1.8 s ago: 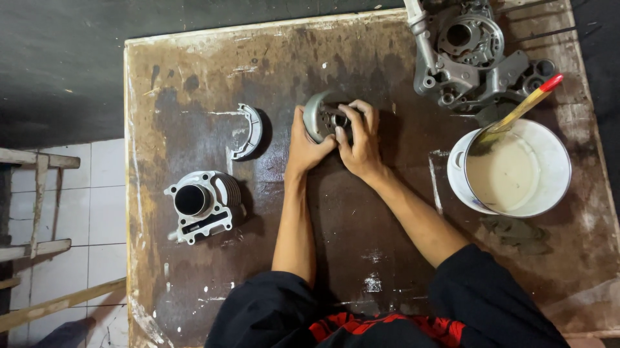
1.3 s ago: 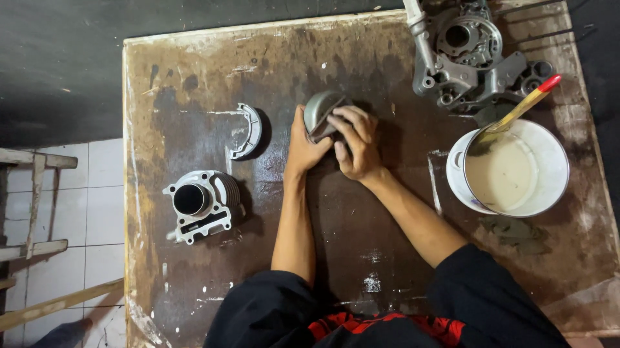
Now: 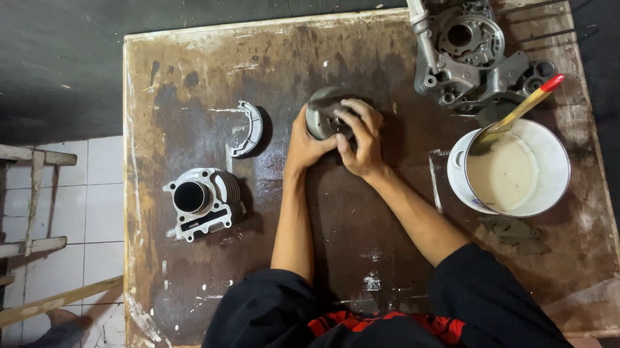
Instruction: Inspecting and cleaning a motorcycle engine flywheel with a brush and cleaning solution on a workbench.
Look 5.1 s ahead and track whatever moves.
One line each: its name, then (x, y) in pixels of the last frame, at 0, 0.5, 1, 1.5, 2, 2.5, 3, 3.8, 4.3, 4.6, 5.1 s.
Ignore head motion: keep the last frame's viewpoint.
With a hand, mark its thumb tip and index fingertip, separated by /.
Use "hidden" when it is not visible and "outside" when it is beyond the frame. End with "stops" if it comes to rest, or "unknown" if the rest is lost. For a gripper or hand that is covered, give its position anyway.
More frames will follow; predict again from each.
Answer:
small dark sandpaper piece: (336, 101) (339, 98) (336, 104) (347, 104) (347, 105) (345, 100) (329, 111) (333, 115) (332, 116) (333, 111) (333, 107)
right hand: (339, 133)/(342, 107) (333, 136)/(345, 103) (328, 144)/(335, 116) (329, 142)/(347, 108) (325, 143)/(342, 110) (327, 144)/(343, 105) (326, 143)/(330, 120) (323, 145)/(337, 115) (323, 141)/(334, 112) (323, 140)/(341, 108) (327, 139)/(338, 108)

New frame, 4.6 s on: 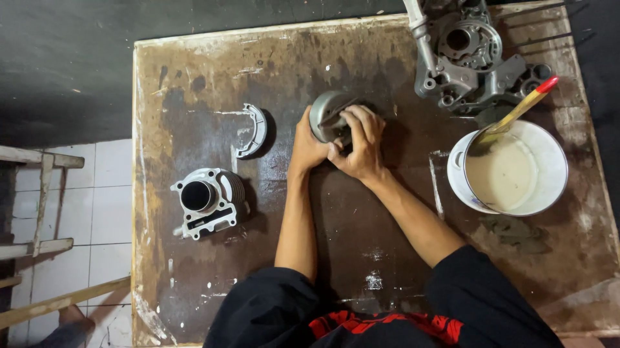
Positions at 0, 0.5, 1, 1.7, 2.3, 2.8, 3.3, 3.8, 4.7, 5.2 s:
small dark sandpaper piece: (337, 114) (337, 110) (344, 103) (350, 99) (340, 108) (339, 112) (345, 101) (338, 111) (350, 96) (350, 96)
right hand: (327, 142)/(344, 110) (330, 141)/(341, 110) (327, 143)/(343, 104) (329, 139)/(346, 103) (328, 142)/(336, 117) (329, 145)/(337, 120) (329, 142)/(343, 105) (327, 146)/(334, 121) (327, 146)/(348, 102) (328, 145)/(348, 102)

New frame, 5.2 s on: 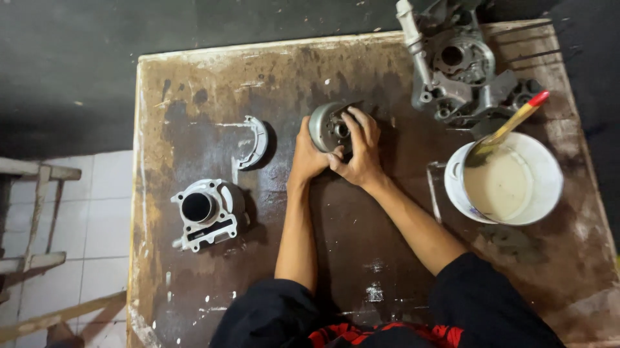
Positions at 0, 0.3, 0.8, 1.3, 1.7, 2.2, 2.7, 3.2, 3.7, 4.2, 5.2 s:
small dark sandpaper piece: (349, 108) (349, 109) (345, 107) (345, 107) (344, 112) (334, 117) (333, 118) (336, 113) (337, 115) (342, 113) (340, 120)
right hand: (328, 156)/(347, 114) (327, 157)/(347, 115) (328, 156)/(347, 113) (327, 153)/(347, 113) (326, 152)/(344, 117) (325, 155)/(332, 130) (325, 159)/(327, 135) (322, 155)/(330, 125) (326, 156)/(334, 128) (326, 154)/(343, 117) (323, 157)/(334, 126)

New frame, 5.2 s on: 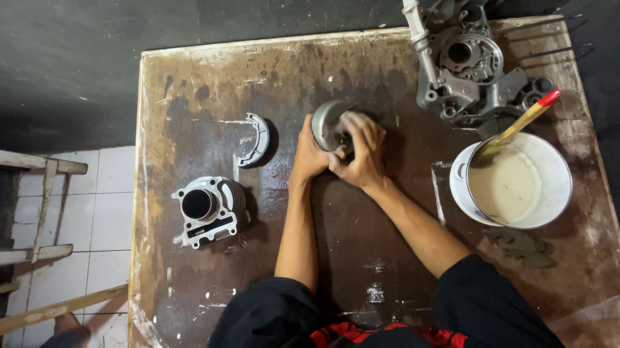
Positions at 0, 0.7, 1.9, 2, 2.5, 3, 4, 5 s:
small dark sandpaper piece: (343, 118) (349, 135) (498, 164) (501, 159) (452, 137) (351, 126) (340, 121) (344, 109)
right hand: (325, 155)/(337, 124) (358, 141)/(353, 126) (499, 168)/(498, 157) (510, 156)/(512, 168) (443, 133)/(448, 122) (334, 144)/(339, 119) (336, 137)/(339, 119) (333, 135)/(343, 110)

